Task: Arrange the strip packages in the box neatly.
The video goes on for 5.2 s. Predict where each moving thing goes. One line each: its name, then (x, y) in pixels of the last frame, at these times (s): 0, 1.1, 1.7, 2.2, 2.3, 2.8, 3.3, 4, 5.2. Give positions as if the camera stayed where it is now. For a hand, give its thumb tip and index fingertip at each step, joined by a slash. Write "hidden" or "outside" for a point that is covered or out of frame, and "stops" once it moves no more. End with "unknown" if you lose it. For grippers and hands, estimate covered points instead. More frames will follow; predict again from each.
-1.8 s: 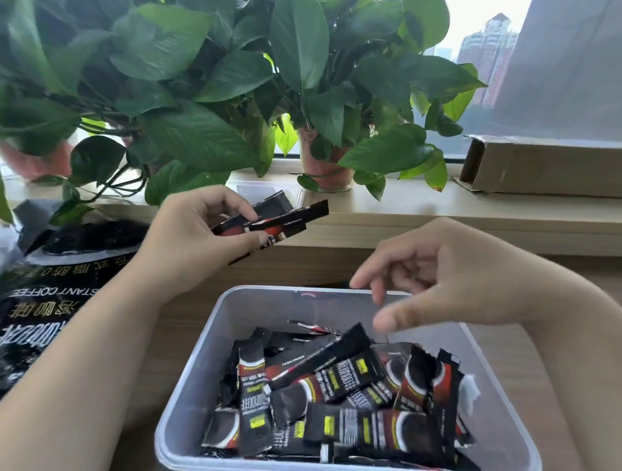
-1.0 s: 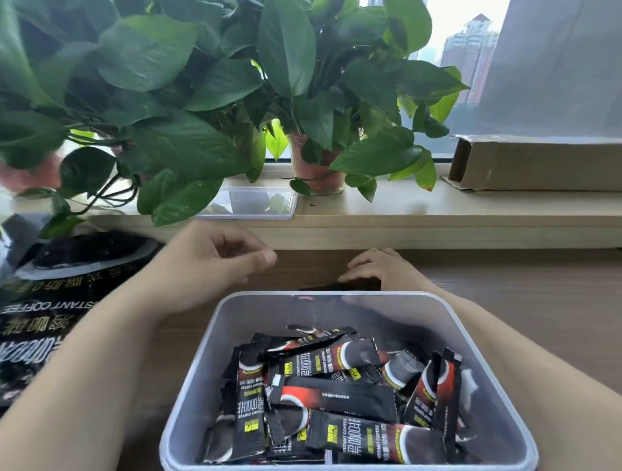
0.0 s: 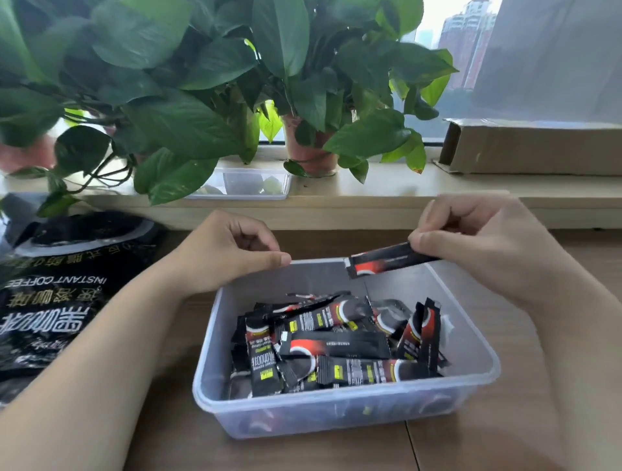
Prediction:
stack of black coffee stick packets: hidden hidden hidden hidden hidden (314, 365) (326, 256) (290, 238) (282, 234)
black and red coffee stick packet: hidden hidden hidden hidden hidden hidden (252, 399) (252, 399) (242, 380)
left hand: (299, 261)/(278, 259) (307, 270)/(293, 271) (308, 272)/(294, 274) (307, 270)/(297, 270) (311, 271)/(300, 272) (310, 270)/(298, 270) (301, 247)/(305, 259) (299, 242)/(283, 245) (291, 238)/(276, 245)
right hand: (405, 244)/(424, 253) (341, 344)/(345, 318) (276, 399)/(279, 356) (287, 362)/(291, 336) unknown

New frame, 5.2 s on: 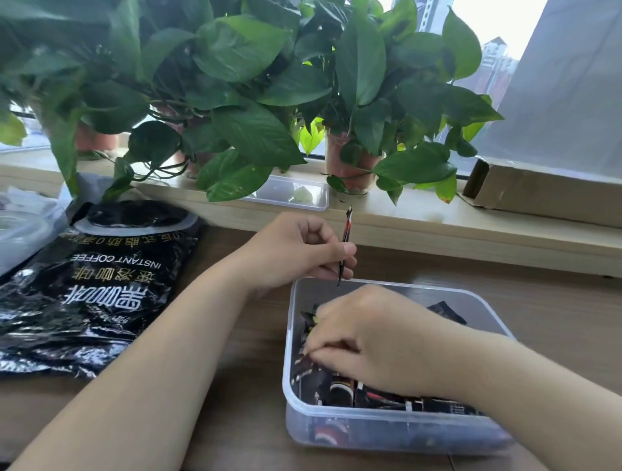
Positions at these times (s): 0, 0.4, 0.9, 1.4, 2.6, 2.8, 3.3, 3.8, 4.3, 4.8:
stack of black coffee stick packets: (345, 245) (354, 240) (364, 255) (351, 248) (377, 267) (377, 253) (373, 252) (369, 255) (372, 249) (376, 249)
black and red coffee stick packet: (305, 371) (386, 271) (367, 257) hidden hidden hidden hidden hidden hidden hidden
black and red coffee stick packet: hidden hidden hidden (380, 323) (391, 273) (392, 264) (388, 265) (404, 265) hidden hidden
left hand: (352, 249)/(338, 254) (361, 252)/(345, 252) (369, 266)/(351, 263) (358, 249)/(344, 251) (380, 295)/(365, 279) (376, 281)/(367, 267) (370, 285)/(364, 267) (375, 273)/(360, 252) (368, 253)/(359, 244) (377, 265)/(367, 255)
right hand: (312, 354)/(316, 365) (387, 258)/(388, 256) (381, 261)/(381, 259) (364, 322)/(364, 309) (387, 252)/(393, 254) (393, 245)/(399, 249) (387, 251)/(397, 255) (400, 247)/(413, 250) (361, 309)/(368, 229) (360, 302)/(370, 237)

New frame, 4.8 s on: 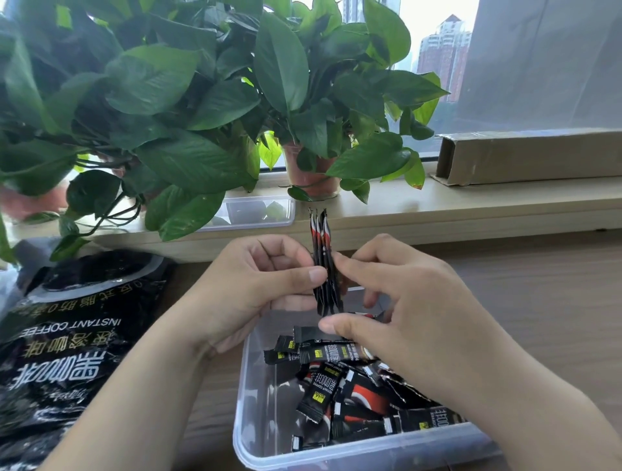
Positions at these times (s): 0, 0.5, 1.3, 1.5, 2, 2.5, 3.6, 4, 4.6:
stack of black coffee stick packets: (325, 264) (315, 274) (290, 267) (288, 269) (317, 285) (310, 272) (308, 280) (321, 329) (265, 383)
black and red coffee stick packet: hidden hidden hidden (339, 356) (343, 284) hidden hidden hidden hidden
left hand: (329, 282)/(316, 272) (324, 269)/(300, 274) (299, 256)/(273, 263) (298, 258)/(270, 265) (334, 292)/(304, 289) (321, 284)/(292, 257) (313, 252)/(309, 264) (268, 242)/(268, 268) (273, 268)/(272, 286)
right hand: (316, 328)/(319, 250) (304, 321)/(318, 307) (323, 375)/(315, 344) (341, 354)/(327, 350) (343, 251)/(353, 259) (296, 312)/(311, 269) (300, 297)/(312, 295) (314, 341)/(338, 354) (247, 408)/(297, 416)

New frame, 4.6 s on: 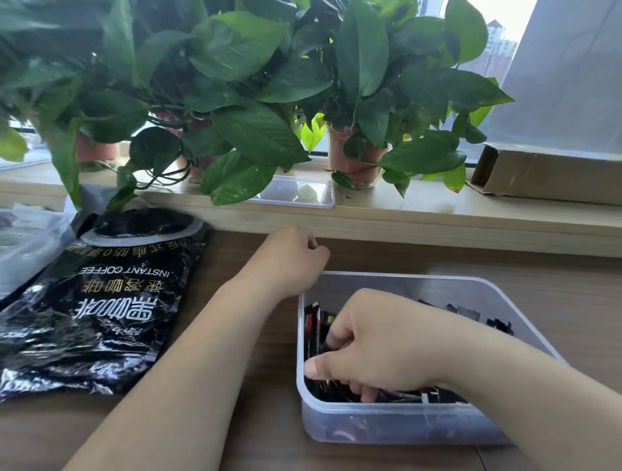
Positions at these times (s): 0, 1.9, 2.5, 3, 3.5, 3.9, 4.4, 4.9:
stack of black coffee stick packets: (319, 345) (319, 357) (321, 367) stops
bunch of black coffee stick packets: hidden hidden (345, 314) (361, 319) (349, 328) (369, 319) (382, 257) (415, 266)
left hand: (320, 245)/(317, 262) (321, 248)/(318, 265) (344, 335)/(321, 270) (323, 354)/(305, 272) (325, 354)/(312, 259) (335, 356)/(314, 264) (332, 252)/(315, 258) (427, 329)/(424, 252)
right hand: (304, 363)/(345, 379) (329, 367)/(342, 368) (347, 309)/(346, 299) (358, 323)/(353, 305) (343, 341)/(342, 317) (364, 329)/(382, 323) (379, 244)/(384, 256) (415, 259)/(407, 261)

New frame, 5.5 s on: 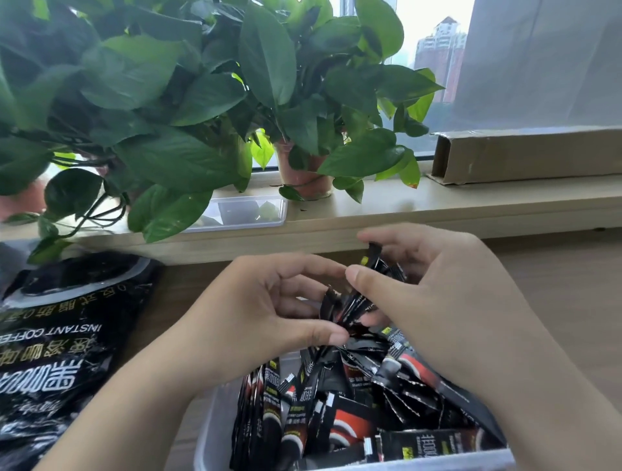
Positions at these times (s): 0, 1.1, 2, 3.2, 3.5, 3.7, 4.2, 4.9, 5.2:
bunch of black coffee stick packets: (355, 293) (296, 264) (307, 276) (297, 261) (303, 265) (301, 269) (343, 285) (339, 304) (335, 318)
left hand: (349, 338)/(353, 272) (285, 242)/(274, 198) (293, 246)/(295, 228) (302, 255)/(296, 225) (304, 258)/(302, 228) (308, 265)/(307, 233) (269, 288)/(282, 311) (287, 416)/(286, 406) (313, 441)/(291, 436)
right hand: (348, 266)/(353, 228) (301, 332)/(296, 269) (315, 335)/(319, 300) (309, 280)/(307, 276) (304, 304)/(308, 288) (303, 308)/(308, 298) (341, 301)/(353, 321) (339, 314)/(352, 337) (333, 326)/(352, 348)

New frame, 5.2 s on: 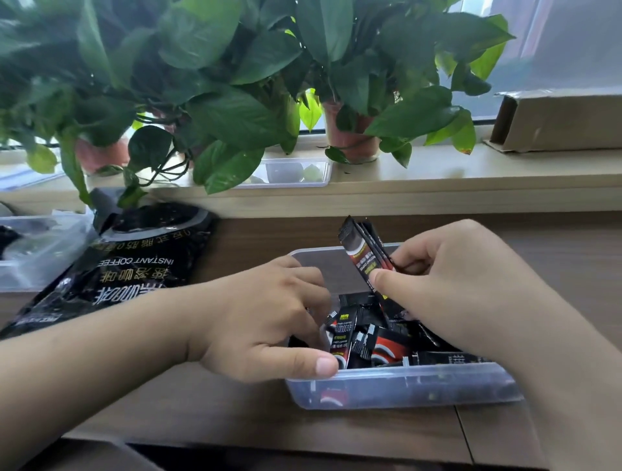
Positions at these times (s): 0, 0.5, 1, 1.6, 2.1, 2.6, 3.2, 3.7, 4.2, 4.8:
bunch of black coffee stick packets: (371, 262) (327, 307) (318, 325) (311, 333) (311, 329) (309, 328) (309, 325) (317, 333) stops
left hand: (345, 351)/(325, 356) (345, 340)/(306, 351) (260, 245)/(282, 247) (293, 261)/(310, 247) (294, 271)/(309, 254) (293, 270)/(308, 254) (292, 267)/(309, 255) (313, 234)/(315, 233) (328, 310)/(323, 274) (332, 301)/(327, 272)
right hand: (369, 269)/(384, 290) (326, 310)/(353, 320) (319, 315)/(326, 303) (301, 351)/(296, 314) (295, 364)/(301, 300) (293, 366)/(301, 306) (292, 359)/(302, 288) (368, 256)/(354, 257) (324, 340)/(362, 319) (333, 276)/(344, 285)

